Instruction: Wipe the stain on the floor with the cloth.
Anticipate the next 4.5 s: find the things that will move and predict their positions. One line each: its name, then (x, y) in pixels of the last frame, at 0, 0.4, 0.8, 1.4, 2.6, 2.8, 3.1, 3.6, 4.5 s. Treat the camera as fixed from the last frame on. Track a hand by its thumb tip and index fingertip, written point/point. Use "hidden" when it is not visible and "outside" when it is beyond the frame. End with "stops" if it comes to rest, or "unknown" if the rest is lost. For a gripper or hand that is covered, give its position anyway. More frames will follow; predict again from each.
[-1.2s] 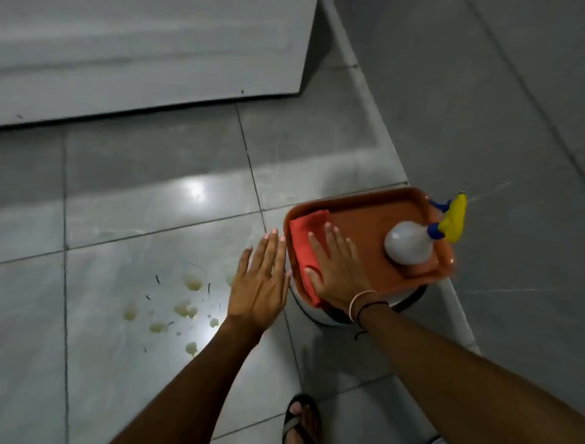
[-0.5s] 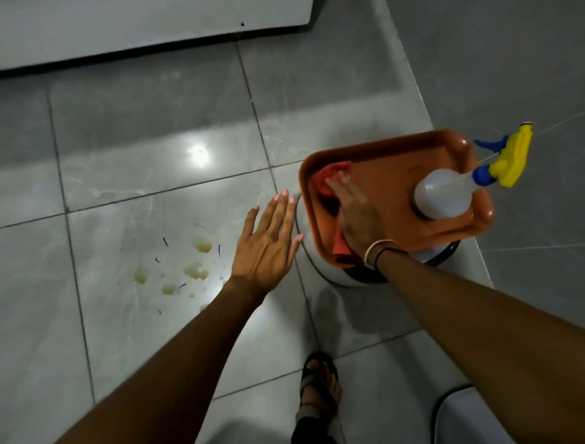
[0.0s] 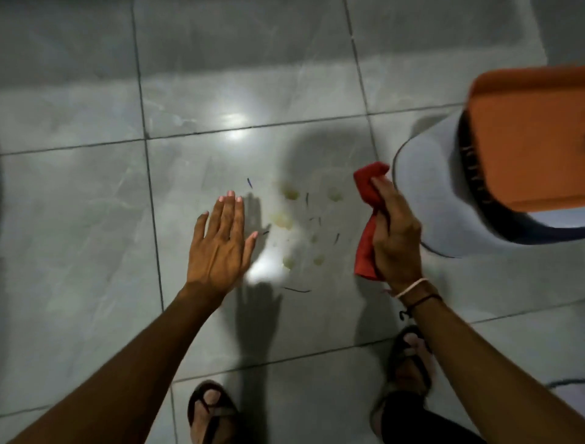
red cloth: (371, 222) (336, 262) (285, 197) (282, 233) (267, 289) (293, 266) (313, 247) (347, 206) (264, 192)
left hand: (253, 232)/(235, 199) (200, 244)/(187, 223) (196, 232)/(186, 210) (192, 232)/(182, 210) (183, 243)/(175, 221) stops
right hand: (385, 213)/(381, 181) (327, 258)/(342, 240) (265, 194)/(279, 171) (261, 235)/(267, 210) (248, 290)/(253, 265) (279, 268)/(279, 245) (292, 244)/(310, 224) (332, 199)/(344, 181) (244, 199)/(247, 174)

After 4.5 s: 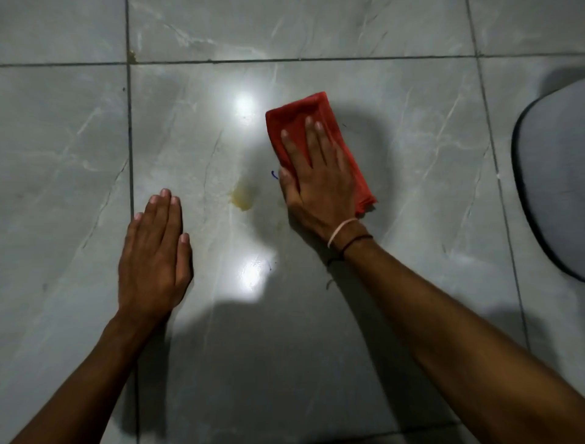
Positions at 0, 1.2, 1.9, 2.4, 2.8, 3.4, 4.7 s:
red cloth: (319, 160) (294, 135) (355, 148) (327, 178) (298, 177) (277, 124) (251, 273)
left hand: (178, 237)/(166, 200) (161, 238)/(147, 203) (148, 236)/(133, 203) (147, 235)/(132, 203) (144, 235)/(132, 202) (141, 239)/(134, 200) (129, 237)/(108, 205)
right hand: (284, 170)/(292, 129) (269, 141)/(268, 100) (312, 154)/(326, 115) (284, 202)/(293, 158) (275, 180)/(279, 146) (246, 124)/(254, 86) (246, 286)/(226, 244)

